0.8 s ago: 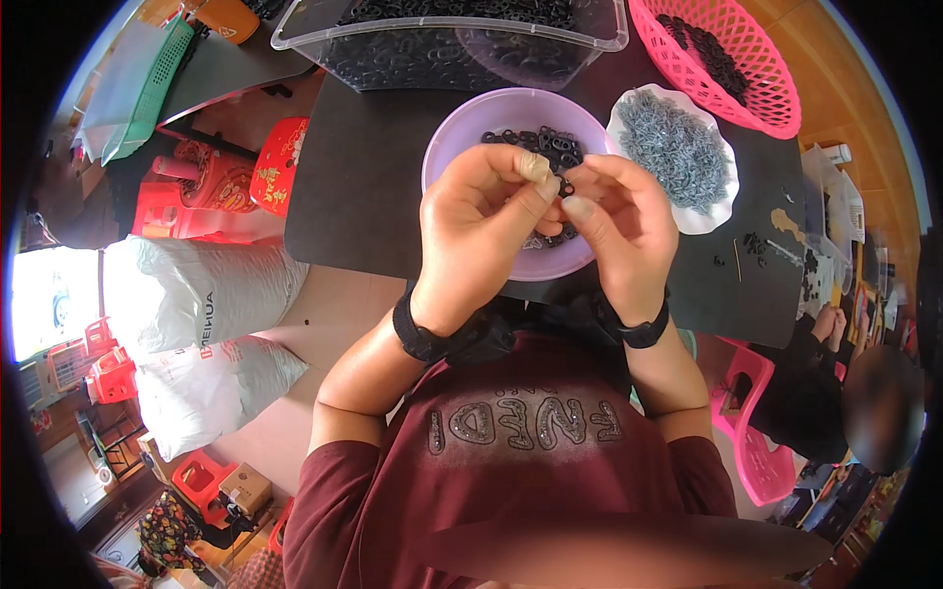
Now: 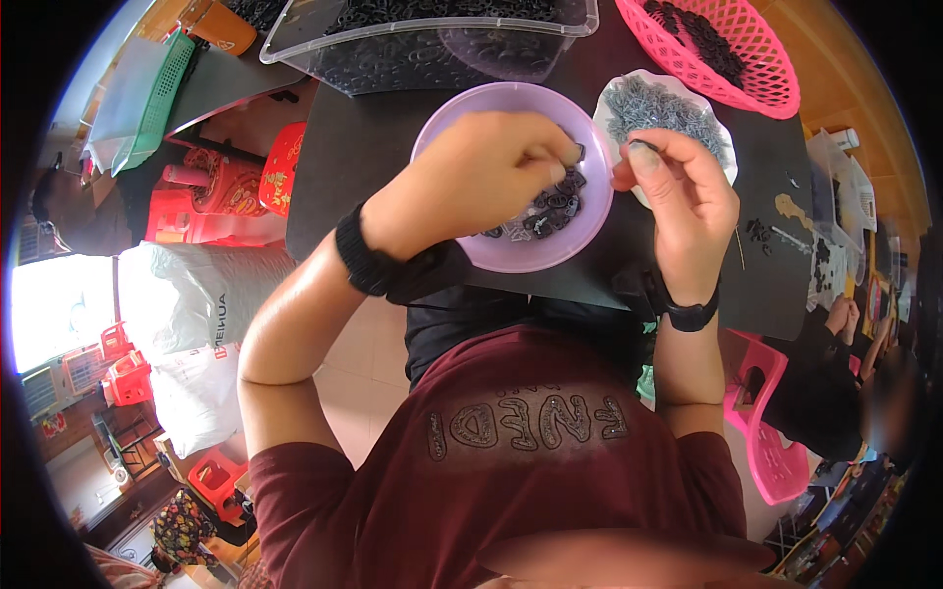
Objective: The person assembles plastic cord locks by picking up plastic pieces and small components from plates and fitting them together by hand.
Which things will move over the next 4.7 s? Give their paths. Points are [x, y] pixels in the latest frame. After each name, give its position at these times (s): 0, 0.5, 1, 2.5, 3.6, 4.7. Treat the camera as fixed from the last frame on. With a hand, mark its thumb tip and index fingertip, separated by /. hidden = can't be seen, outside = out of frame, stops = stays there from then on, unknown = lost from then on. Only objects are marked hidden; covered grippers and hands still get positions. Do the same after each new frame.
black plastic cord lock body: [637, 144] [637, 156] [608, 170] [545, 175] [540, 182] [540, 188]
small black cord lock insert: hidden hidden [554, 173] hidden [534, 201] [538, 200]
left hand: [552, 162]/[563, 149] [552, 210]/[558, 200] [544, 173]/[554, 155] [518, 206]/[518, 171] [529, 214]/[536, 187] [521, 212]/[521, 193]
right hand: [633, 160]/[632, 137] [639, 168]/[632, 143] [618, 177]/[610, 162] [557, 179]/[550, 162] [550, 187]/[541, 167] [554, 191]/[549, 174]

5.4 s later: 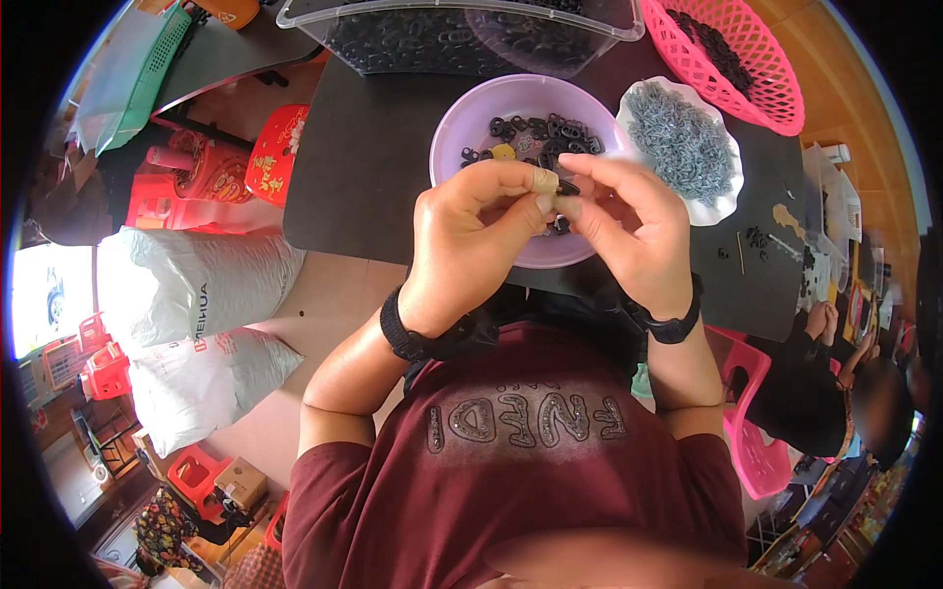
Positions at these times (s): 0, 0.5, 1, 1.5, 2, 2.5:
black plastic cord lock body: [567, 188] [570, 197] [733, 95] hidden hidden hidden
small black cord lock insert: [561, 190] [564, 196] [729, 92] hidden hidden hidden
black plastic cord lock piece: hidden hidden hidden hidden [570, 131] [511, 179]
left hand: [543, 198]/[540, 180] [547, 189]/[531, 165] [539, 143]/[535, 127] [546, 129]/[546, 116] [560, 142]/[553, 130] [510, 188]/[510, 167]
right hand: [569, 206]/[570, 173] [564, 213]/[570, 177] [726, 108]/[732, 82] [764, 120]/[774, 97] [634, 173]/[631, 152] [571, 203]/[564, 200]

